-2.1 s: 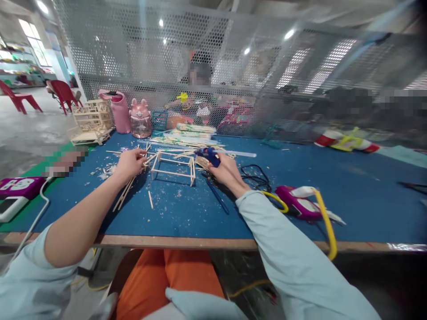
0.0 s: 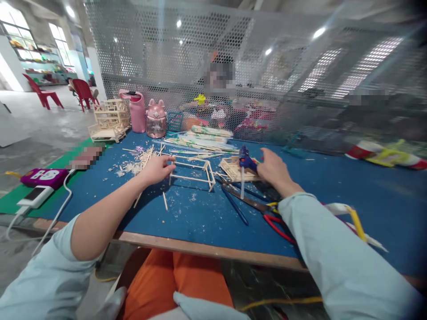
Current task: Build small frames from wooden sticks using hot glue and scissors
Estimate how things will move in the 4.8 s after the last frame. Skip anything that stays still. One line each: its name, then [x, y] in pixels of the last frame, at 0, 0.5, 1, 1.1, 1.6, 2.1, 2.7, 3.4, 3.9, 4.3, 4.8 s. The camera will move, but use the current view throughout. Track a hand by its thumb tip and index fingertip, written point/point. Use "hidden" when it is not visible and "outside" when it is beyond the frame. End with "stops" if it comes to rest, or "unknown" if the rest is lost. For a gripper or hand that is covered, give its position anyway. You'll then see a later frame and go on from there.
small wooden stick frame: [191, 172] [191, 171] [193, 165] [195, 165] [192, 174] [193, 173] [193, 173] [193, 173] [193, 173] [195, 162] [191, 162]
thin wooden stick: hidden hidden hidden hidden hidden hidden hidden [221, 164] [205, 185] [218, 145] [195, 166]
left hand: [174, 165]/[175, 161] [174, 185]/[179, 173] [176, 158]/[175, 158] [177, 161]/[175, 160] [152, 156]/[149, 156] [150, 169]/[147, 171] [145, 154]/[144, 155] [183, 163]/[184, 163] [175, 182]/[171, 183] [175, 162]/[176, 161] [173, 166]/[176, 161]
right hand: [256, 163]/[258, 149] [220, 162]/[216, 166] [223, 162]/[217, 156] [218, 164]/[214, 157] [209, 176]/[208, 171] [211, 171]/[210, 168] [214, 168]/[213, 166] [231, 160]/[216, 165] [219, 196]/[215, 197] [227, 162]/[220, 160] [213, 168]/[206, 166]

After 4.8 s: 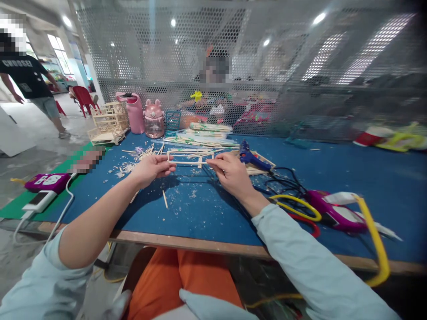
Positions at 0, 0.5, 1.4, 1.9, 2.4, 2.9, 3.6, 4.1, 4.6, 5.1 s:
thin wooden stick: [193, 163] [192, 163] [193, 165] [193, 168] [192, 168] [193, 168] [192, 169] [206, 171] [203, 174] [209, 174]
left hand: [171, 164]/[174, 159] [172, 162]/[173, 163] [175, 164]/[170, 168] [171, 170]/[166, 172] [173, 170]/[168, 174] [173, 170]/[168, 172] [169, 173]/[165, 178] [202, 173]/[201, 176] [197, 175]/[198, 181] [203, 175]/[203, 184]
right hand: [211, 164]/[204, 162] [209, 163]/[203, 163] [214, 167]/[210, 169] [212, 169]/[210, 171] [213, 169]/[211, 171] [214, 169]/[212, 172] [214, 170]/[214, 174] [207, 174]/[203, 175] [211, 175]/[207, 169] [235, 201]/[239, 203]

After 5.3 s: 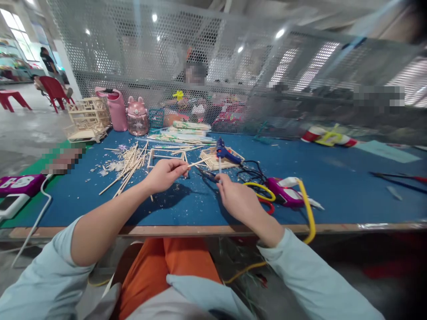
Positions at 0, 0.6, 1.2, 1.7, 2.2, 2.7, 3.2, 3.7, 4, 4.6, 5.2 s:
thin wooden stick: [191, 165] [206, 177] [210, 182] [195, 160] [194, 166] [195, 169] [194, 171] [184, 165] [184, 166] [185, 169] [171, 168]
blue-handled cutting pliers: [210, 177] [213, 155] [232, 163] [209, 177] [203, 177] [204, 178] [204, 178] [211, 184] [214, 193] [212, 198] [212, 198]
left hand: [188, 167]/[189, 175] [201, 180]/[201, 188] [209, 185]/[205, 194] [194, 164]/[192, 172] [194, 169]/[191, 178] [198, 173]/[193, 184] [194, 174]/[191, 189] [185, 167]/[187, 173] [182, 169]/[189, 170] [185, 174]/[191, 157] [154, 174]/[148, 175]
right hand: [221, 184]/[218, 179] [238, 172]/[226, 174] [223, 192]/[212, 157] [220, 198]/[204, 170] [214, 197]/[199, 170] [213, 199]/[199, 172] [215, 198]/[205, 172] [214, 198]/[217, 177] [214, 205]/[216, 187] [190, 175]/[184, 174] [191, 164]/[187, 166]

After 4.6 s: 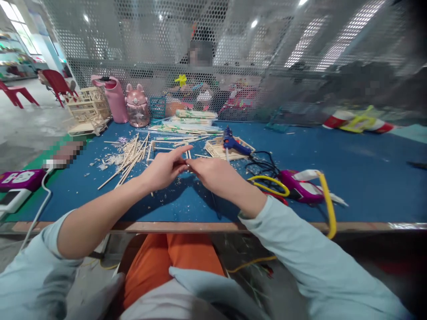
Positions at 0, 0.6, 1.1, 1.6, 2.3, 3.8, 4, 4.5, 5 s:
small wooden stick frame: [169, 150] [169, 150] [175, 143] [175, 144] [176, 146] [173, 148] stops
thin wooden stick: [186, 161] [172, 161] [176, 149] [175, 148] [176, 151] [175, 150] [174, 150] [174, 152] [173, 154]
left hand: [186, 166]/[193, 148] [154, 166]/[148, 168] [162, 143]/[162, 146] [162, 147]/[161, 149] [164, 150]/[159, 158] [153, 166]/[156, 162] [153, 166]/[153, 166] [157, 161]/[159, 159] [156, 158]/[159, 157]
right hand: [192, 168]/[186, 166] [193, 155]/[189, 158] [197, 148]/[193, 148] [193, 149]/[190, 149] [195, 152]/[200, 150] [193, 153]/[190, 154] [193, 153]/[191, 154] [192, 154]/[189, 154] [190, 154]/[187, 155]

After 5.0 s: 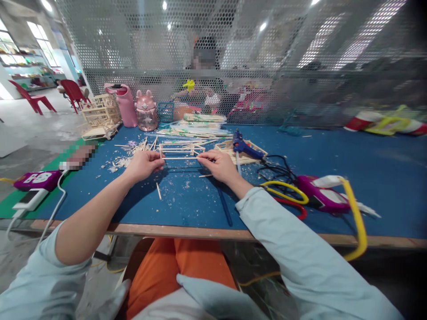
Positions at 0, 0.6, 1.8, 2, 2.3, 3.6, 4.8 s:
thin wooden stick: [181, 158] [181, 158] [183, 167] [183, 168] [183, 169] [184, 170] [184, 162]
blue-handled cutting pliers: [223, 200] [223, 200] [223, 200] [223, 200] [223, 200] [215, 182] [235, 189]
left hand: [165, 162]/[167, 161] [166, 159]/[165, 165] [167, 172]/[166, 176] [166, 171]/[166, 173] [166, 169]/[164, 172] [167, 170]/[165, 172] [167, 164]/[165, 169]
right hand: [199, 159]/[195, 160] [198, 158]/[196, 159] [200, 167]/[205, 161] [199, 170]/[203, 159] [217, 157]/[219, 145] [220, 191]/[220, 190] [199, 162]/[204, 167]

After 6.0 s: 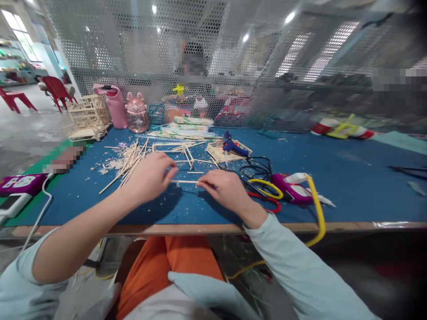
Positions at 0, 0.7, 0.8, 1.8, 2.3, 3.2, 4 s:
thin wooden stick: [185, 182] [195, 186] hidden hidden hidden [196, 158] [197, 160]
red and yellow scissors: [259, 193] [259, 193] [248, 191] [252, 203] [250, 192] [244, 161] [211, 183]
left hand: [172, 171]/[171, 171] [195, 185]/[190, 192] [192, 182]/[188, 190] [232, 215]/[227, 217] [220, 193]/[218, 196] [200, 159]/[199, 168] [197, 162]/[197, 168]
right hand: [198, 182]/[198, 185] [219, 187]/[220, 185] [249, 195]/[248, 195] [253, 208]/[254, 212] unknown

